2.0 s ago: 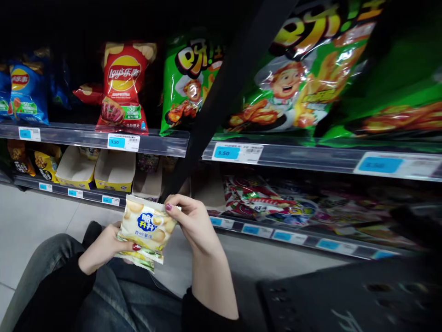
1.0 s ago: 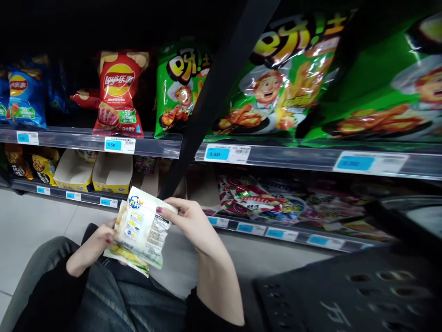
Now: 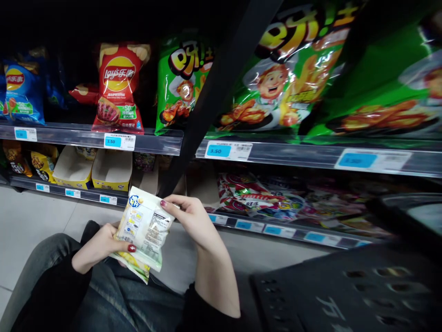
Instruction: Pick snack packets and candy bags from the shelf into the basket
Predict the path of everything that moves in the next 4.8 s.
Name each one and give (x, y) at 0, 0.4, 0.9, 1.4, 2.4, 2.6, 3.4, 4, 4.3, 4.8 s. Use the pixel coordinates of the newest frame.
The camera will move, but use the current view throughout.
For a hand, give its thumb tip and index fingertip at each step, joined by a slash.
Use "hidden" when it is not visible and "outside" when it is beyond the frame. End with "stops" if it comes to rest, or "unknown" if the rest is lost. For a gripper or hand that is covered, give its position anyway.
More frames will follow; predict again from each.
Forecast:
pale yellow potato snack packet: (146, 228) (145, 228) (151, 240) (143, 210) (148, 229) (147, 225) (162, 237) (147, 225) stops
bunch of pale yellow snack packets: (131, 262) (131, 263) (126, 213) (124, 212) (135, 249) (131, 246) (134, 244) (136, 248) (135, 260) (134, 255)
left hand: (137, 249)/(138, 242) (136, 250)/(138, 242) (132, 239)/(129, 233) (123, 221)/(132, 228) (140, 247)/(141, 242) (139, 240)/(139, 235) (139, 246)/(140, 242) (143, 260)/(145, 241) (141, 249)/(142, 242) (140, 247)/(138, 242)
right hand: (159, 203)/(158, 210) (159, 203)/(158, 207) (161, 227)/(143, 218) (159, 227)/(140, 216) (155, 202)/(158, 207) (156, 204)/(157, 207) (169, 217)/(163, 218) (151, 199)/(152, 205) (155, 197)/(154, 201) (154, 204)/(154, 207)

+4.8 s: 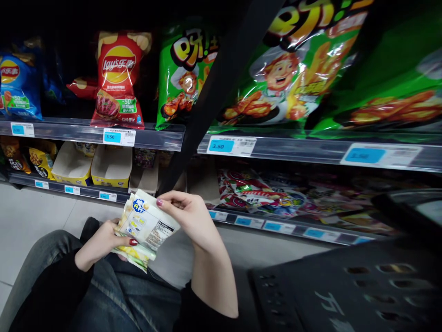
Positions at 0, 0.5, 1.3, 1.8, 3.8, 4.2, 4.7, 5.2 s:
pale yellow potato snack packet: (148, 224) (152, 237) (139, 225) (126, 213) (72, 195) (105, 222) (120, 265) (115, 278)
pale yellow potato snack packet: hidden hidden hidden hidden (106, 169) (148, 235) (143, 235) (155, 248)
bunch of pale yellow snack packets: (134, 251) (131, 248) (126, 206) (122, 180) hidden (93, 191) (118, 212) (125, 214)
left hand: (139, 243)/(138, 238) (138, 247)/(138, 237) (137, 235)/(138, 226) (123, 217)/(99, 188) (62, 190)/(56, 177) (100, 209)/(111, 211) (134, 252)/(137, 244) (132, 256)/(135, 258)
right hand: (154, 200)/(154, 204) (160, 222)/(146, 234) (144, 199)/(144, 201) (124, 199)/(133, 184) (110, 158)/(113, 154) (147, 203)/(153, 204) (146, 213)/(157, 213) (166, 233)/(189, 227)

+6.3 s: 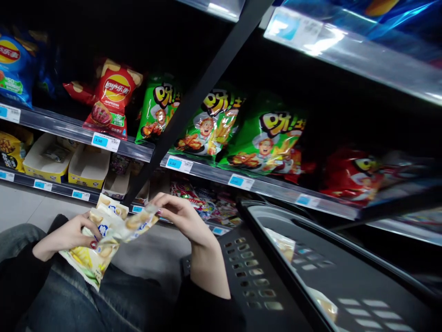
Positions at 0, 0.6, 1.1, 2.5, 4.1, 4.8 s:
pale yellow potato snack packet: (88, 255) (94, 277) (96, 260) (97, 266) stops
pale yellow potato snack packet: (129, 228) (131, 243) (127, 225) (128, 232) (129, 231) (124, 226)
left hand: (100, 245)/(102, 241) (109, 263)/(111, 249) (114, 242)/(111, 239) (113, 246)/(114, 239) (109, 237)/(111, 244) (113, 244)/(113, 239)
right hand: (154, 210)/(154, 213) (131, 211)/(138, 217) (140, 205)/(140, 208) (144, 219)/(146, 217) (133, 200)/(131, 205) (143, 202)/(141, 203)

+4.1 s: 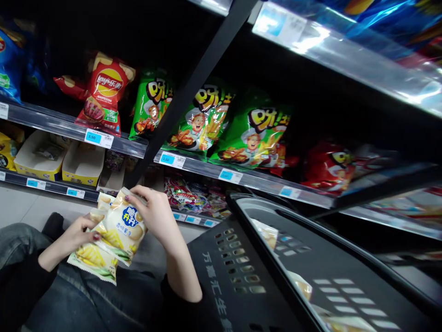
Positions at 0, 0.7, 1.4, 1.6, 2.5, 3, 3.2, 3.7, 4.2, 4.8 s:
left hand: (104, 233)/(106, 240) (107, 240)/(108, 235) (105, 235)/(106, 228) (105, 235)/(107, 228) (107, 241)/(106, 238) (103, 250)/(106, 238) (108, 239)/(110, 236) stops
right hand: (127, 196)/(125, 201) (137, 197)/(135, 199) (133, 204)/(133, 205) (134, 204)/(133, 205) (134, 215)/(133, 218) (130, 195)/(129, 198) (131, 194)/(127, 198) (134, 202)/(130, 200) (136, 198)/(133, 197) (136, 194)/(133, 195)

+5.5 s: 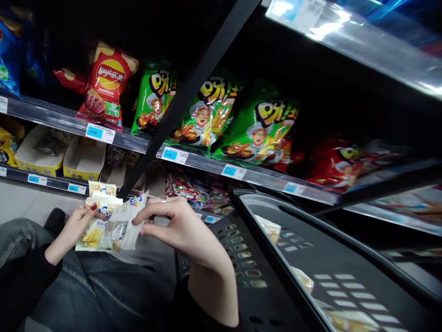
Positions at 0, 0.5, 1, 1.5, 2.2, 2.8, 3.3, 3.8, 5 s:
pale yellow potato snack packet: (92, 234) hidden hidden hidden hidden (88, 212) (78, 220) hidden (96, 223)
pale yellow potato snack packet: (124, 224) (120, 225) (106, 219) (93, 205) (112, 196) (183, 224) (177, 213) (153, 214) hidden
bunch of pale yellow snack packets: (102, 191) (102, 193) (98, 186) (76, 178) (91, 187) (106, 197) (105, 208) hidden (89, 183)
left hand: (97, 206)/(104, 217) (93, 219)/(109, 224) (106, 218)/(105, 210) (94, 206)/(90, 200) unknown
right hand: (134, 226)/(132, 227) (124, 195)/(124, 199) (115, 189)/(118, 189) (101, 200)/(104, 200) (117, 196)/(114, 186) (167, 211)/(153, 217) (162, 198)/(155, 205) (166, 203)/(160, 206) (100, 220)/(109, 212)

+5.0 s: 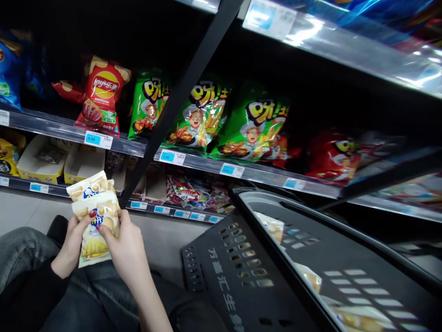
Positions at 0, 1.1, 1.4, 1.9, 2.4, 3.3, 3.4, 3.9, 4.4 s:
pale yellow potato snack packet: (97, 229) (172, 228) (172, 216) (190, 234) hidden hidden hidden hidden hidden
bunch of pale yellow snack packets: (90, 189) (93, 201) (93, 201) (95, 200) (98, 202) (99, 206) (98, 200) (86, 191) (91, 202)
pale yellow potato snack packet: hidden (95, 225) (95, 225) (95, 224) (92, 229) (89, 235) (93, 229) (100, 232) (196, 242)
left hand: (94, 212)/(93, 205) (92, 210)/(94, 203) (91, 210)/(93, 203) (92, 210)/(94, 202) (89, 212)/(93, 203) (89, 214)/(94, 207) (90, 212)/(92, 206) (83, 203)/(90, 200) (86, 205)/(90, 198)
right hand: (101, 226)/(110, 217) (154, 216)/(147, 230) (154, 205)/(153, 213) (171, 221)/(156, 235) unknown

